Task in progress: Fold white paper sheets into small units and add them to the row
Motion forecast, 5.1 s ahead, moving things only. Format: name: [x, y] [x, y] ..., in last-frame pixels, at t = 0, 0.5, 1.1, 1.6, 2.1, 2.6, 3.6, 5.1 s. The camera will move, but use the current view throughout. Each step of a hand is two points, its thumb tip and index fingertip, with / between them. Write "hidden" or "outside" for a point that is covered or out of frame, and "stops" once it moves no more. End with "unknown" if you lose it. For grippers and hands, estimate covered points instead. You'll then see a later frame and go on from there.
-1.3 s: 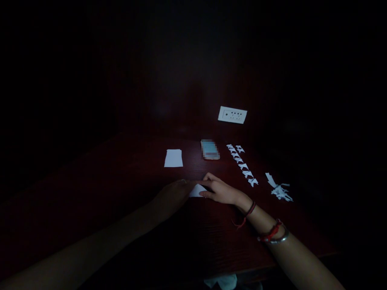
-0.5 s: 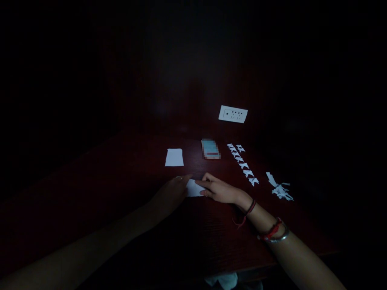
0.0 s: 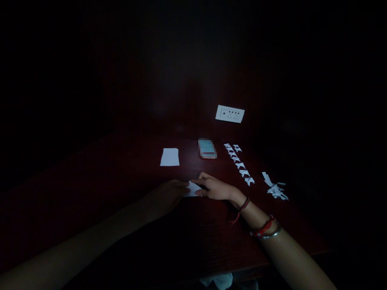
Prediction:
left hand: [180, 196]/[191, 191] [180, 198]/[191, 192] [180, 199]/[190, 192] [179, 201]/[191, 192] [179, 203]/[190, 193] [176, 204]/[189, 191] [178, 204]/[189, 193] [180, 194]/[187, 191]

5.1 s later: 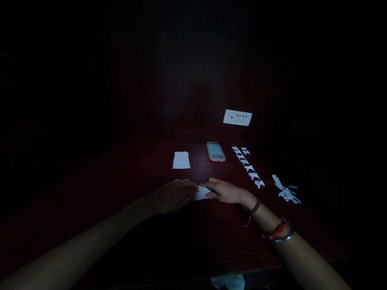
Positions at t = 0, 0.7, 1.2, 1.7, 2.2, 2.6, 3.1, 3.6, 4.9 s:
white paper folded into a triangle: [202, 193] [200, 193] [199, 193] [201, 193] [200, 190] [200, 185] [205, 201] stops
left hand: [195, 196]/[201, 193] [186, 202]/[192, 205] [187, 201]/[189, 204] [192, 207]/[200, 198] [191, 199]/[199, 194] [190, 181]/[195, 181] [192, 195]/[193, 196] [194, 195]/[196, 195] [187, 198]/[195, 200]
right hand: [207, 197]/[199, 187] [208, 196]/[199, 185] [209, 196]/[200, 186] [210, 198]/[203, 190] [213, 193]/[206, 193] [211, 186]/[207, 182] [211, 194]/[208, 190] [210, 194]/[205, 196] [206, 198]/[203, 199]

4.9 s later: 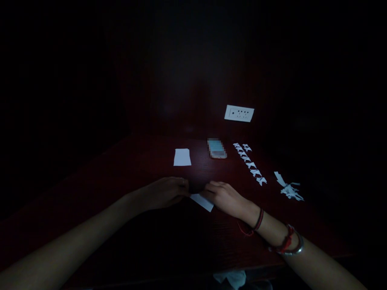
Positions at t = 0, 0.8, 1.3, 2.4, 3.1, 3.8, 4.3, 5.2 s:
white paper folded into a triangle: [204, 201] [204, 201] [205, 204] [206, 196] [205, 190] [204, 186] [202, 185] [202, 192]
left hand: [187, 197]/[195, 199] [179, 199]/[191, 201] [195, 196]/[191, 196] [198, 187]/[201, 188] [196, 187]/[198, 187] [193, 185]/[196, 186] [195, 182]/[196, 176] [198, 192]/[199, 178]
right hand: [207, 197]/[203, 198] [210, 197]/[207, 200] [203, 196]/[200, 196] [205, 188]/[204, 188] [211, 188]/[210, 188] [211, 186]/[209, 184] [213, 186]/[211, 186] [211, 195]/[209, 195]

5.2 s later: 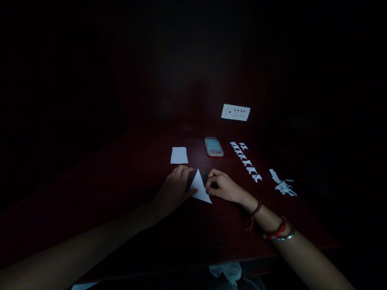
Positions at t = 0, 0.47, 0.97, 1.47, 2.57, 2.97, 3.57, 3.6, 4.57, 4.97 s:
white paper folded into a triangle: [200, 188] [203, 191] [202, 191] [204, 192] [203, 192] [203, 190] [206, 180] [206, 180] [204, 187] [205, 187]
left hand: [196, 188]/[196, 174] [197, 199]/[207, 193] [194, 201]/[206, 194] [195, 202]/[206, 195] [196, 203]/[207, 198] [196, 200]/[208, 192] [274, 182]/[278, 184] [279, 182]/[281, 185] [201, 184]/[196, 175] [201, 182]/[198, 171]
right hand: [208, 190]/[206, 190] [207, 191]/[207, 191] [213, 185]/[211, 187] [208, 191]/[207, 193] [217, 183]/[217, 186] [222, 179]/[220, 180] [289, 180]/[288, 182] [290, 180]/[288, 181] [205, 179]/[205, 179] [206, 184]/[205, 183]

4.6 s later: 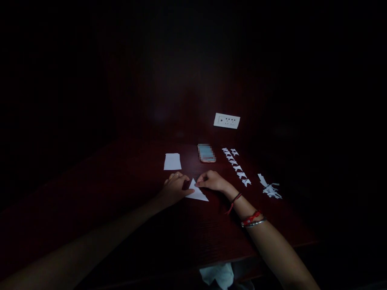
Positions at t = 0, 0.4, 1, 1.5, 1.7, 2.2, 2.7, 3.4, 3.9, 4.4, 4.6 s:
white paper folded into a triangle: [197, 192] [197, 192] [199, 194] [201, 196] [201, 197] [198, 190] [201, 191] [197, 187] [201, 193] [206, 191] [206, 190]
left hand: [194, 190]/[190, 181] [194, 188]/[191, 177] [193, 190]/[193, 182] [193, 193]/[191, 187] [193, 189]/[192, 185] [189, 178]/[188, 181] [193, 179]/[194, 181] [186, 177]/[187, 181] [191, 179]/[193, 183] [185, 174]/[185, 178] [190, 180]/[192, 180]
right hand: [197, 185]/[198, 185] [199, 189]/[198, 188] [200, 191]/[200, 190] [200, 191]/[199, 191] [200, 190]/[199, 192] [198, 181]/[196, 182] [198, 182]/[197, 184] [206, 178]/[204, 179] [199, 184]/[198, 185] [203, 182]/[203, 184] [204, 181]/[204, 183]

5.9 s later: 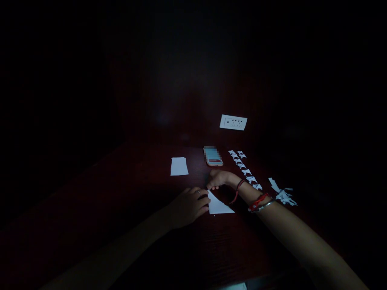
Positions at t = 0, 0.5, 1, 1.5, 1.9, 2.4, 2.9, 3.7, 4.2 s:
right hand: [210, 190]/[212, 189] [209, 189]/[212, 189] [211, 189]/[214, 191] [210, 191]/[214, 192] [211, 189]/[217, 193] [212, 191]/[215, 194] [214, 193]/[216, 195] [216, 195]/[217, 198] [219, 196]/[220, 200]

